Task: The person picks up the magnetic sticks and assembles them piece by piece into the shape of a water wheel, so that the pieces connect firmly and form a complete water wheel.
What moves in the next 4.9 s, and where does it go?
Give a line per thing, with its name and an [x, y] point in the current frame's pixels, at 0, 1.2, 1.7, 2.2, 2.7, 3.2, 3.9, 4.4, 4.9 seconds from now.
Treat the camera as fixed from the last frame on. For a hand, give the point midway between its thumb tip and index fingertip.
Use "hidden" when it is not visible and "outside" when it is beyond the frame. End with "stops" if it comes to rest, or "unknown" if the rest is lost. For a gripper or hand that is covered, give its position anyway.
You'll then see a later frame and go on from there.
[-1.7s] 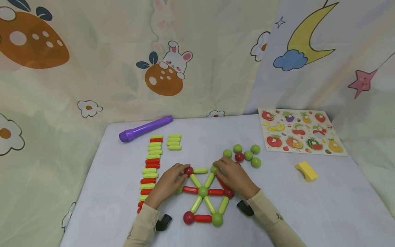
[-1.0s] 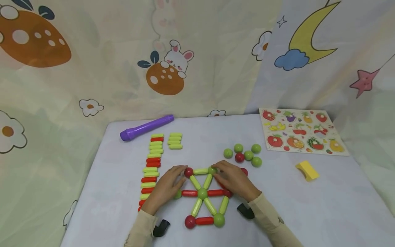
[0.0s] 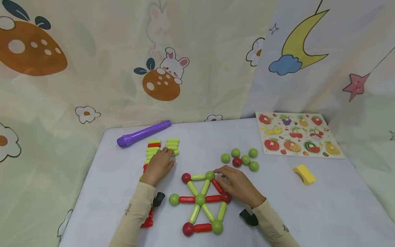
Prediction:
green magnetic stick: [173, 153] [177, 184] [181, 187] stops
green magnetic stick: [172, 148] [172, 148] [172, 148] [172, 148] [172, 148] [173, 148] [174, 167] [173, 210] [179, 212]
left hand: [175, 158] [178, 186] [183, 185] [182, 183] [175, 156] [176, 155] [175, 169] [172, 205] [177, 211]

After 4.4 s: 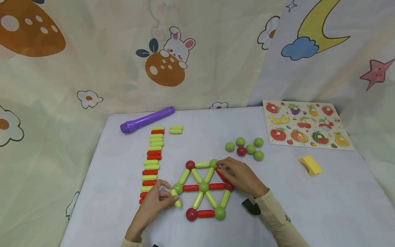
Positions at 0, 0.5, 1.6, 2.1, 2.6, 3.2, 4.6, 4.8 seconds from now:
hexagonal magnetic wheel assembly: [204, 187] [204, 186] [206, 175] [206, 174] [206, 174] [206, 174] [206, 171] [207, 171]
green magnetic stick: [184, 176] [184, 176] [189, 162] [189, 162] [190, 160] stops
green magnetic stick: [176, 199] [182, 201] [183, 184] [184, 183] [184, 182] [185, 183] [184, 176] [185, 178]
left hand: [176, 194] [180, 200] [184, 185] [184, 182] [186, 182] [191, 190] [191, 181] [190, 181]

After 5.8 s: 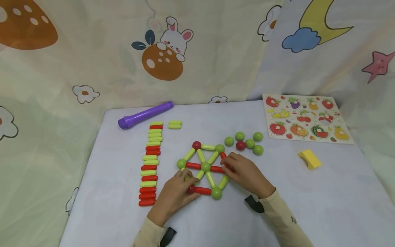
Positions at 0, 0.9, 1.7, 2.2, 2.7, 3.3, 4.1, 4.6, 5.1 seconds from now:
green magnetic stick: [185, 174] [192, 185] stops
green magnetic stick: [175, 127] [175, 127] [187, 140] [207, 164] stops
red magnetic ball: [241, 145] [241, 145] [241, 145] [241, 145] [240, 146] [238, 149] [235, 149] [209, 160] [209, 160]
left hand: [201, 189] [180, 140] [189, 143] [210, 167] stops
right hand: [224, 169] [224, 172] [225, 172] [226, 170] [239, 149] [238, 152] [234, 151] [209, 163] [240, 157]

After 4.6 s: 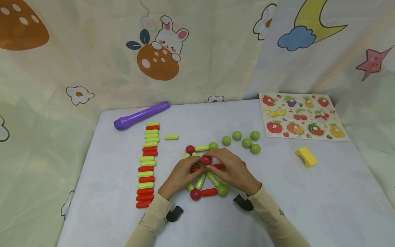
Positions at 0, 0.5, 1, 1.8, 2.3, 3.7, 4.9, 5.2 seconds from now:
green magnetic stick: [172, 137] [172, 137] [174, 138] [218, 157] stops
green magnetic stick: [153, 124] [153, 124] [153, 124] [153, 124] [153, 124] [154, 124] [179, 186] [183, 204]
left hand: [208, 167] [206, 168] [174, 139] [216, 157] [213, 163] [153, 123] [183, 189] [188, 206]
right hand: [207, 164] [237, 157] [240, 158] [218, 159] [222, 161] [239, 155] [239, 153] [238, 156]

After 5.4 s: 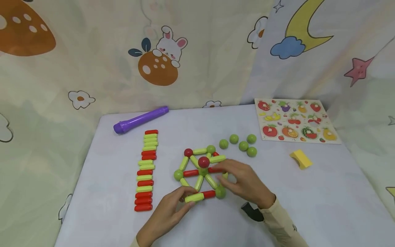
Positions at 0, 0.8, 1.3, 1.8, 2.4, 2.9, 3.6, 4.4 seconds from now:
green magnetic stick: [194, 198] [234, 163] [230, 162] stops
red magnetic ball: [238, 167] [238, 167] [238, 167] [238, 167] [238, 168] [240, 155] [231, 157] [230, 157]
left hand: [196, 200] [199, 179] [199, 178] [202, 169] [208, 170] [207, 169] [207, 169] [194, 174]
right hand: [216, 175] [231, 167] [229, 165] [239, 170] [238, 171] [241, 159] [236, 156] [224, 188]

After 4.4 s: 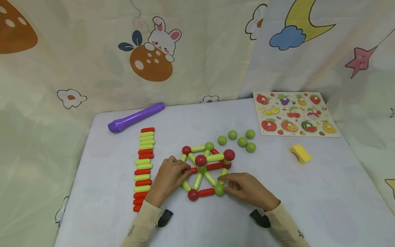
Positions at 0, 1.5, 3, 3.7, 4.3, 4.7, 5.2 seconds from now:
hexagonal magnetic wheel assembly: [202, 169] [210, 170] stops
green magnetic stick: [183, 158] [200, 189] stops
green magnetic stick: [186, 186] [222, 189] stops
green magnetic stick: [215, 158] [208, 148] stops
red magnetic ball: [201, 161] [209, 162] stops
red magnetic ball: [229, 155] [207, 135] stops
red magnetic stick: [147, 130] [147, 130] [142, 129] [183, 151] [187, 152] stops
left hand: [192, 172] [154, 155] [142, 130] [184, 155] [189, 155] [174, 144] [143, 136]
right hand: [223, 186] [225, 180] stops

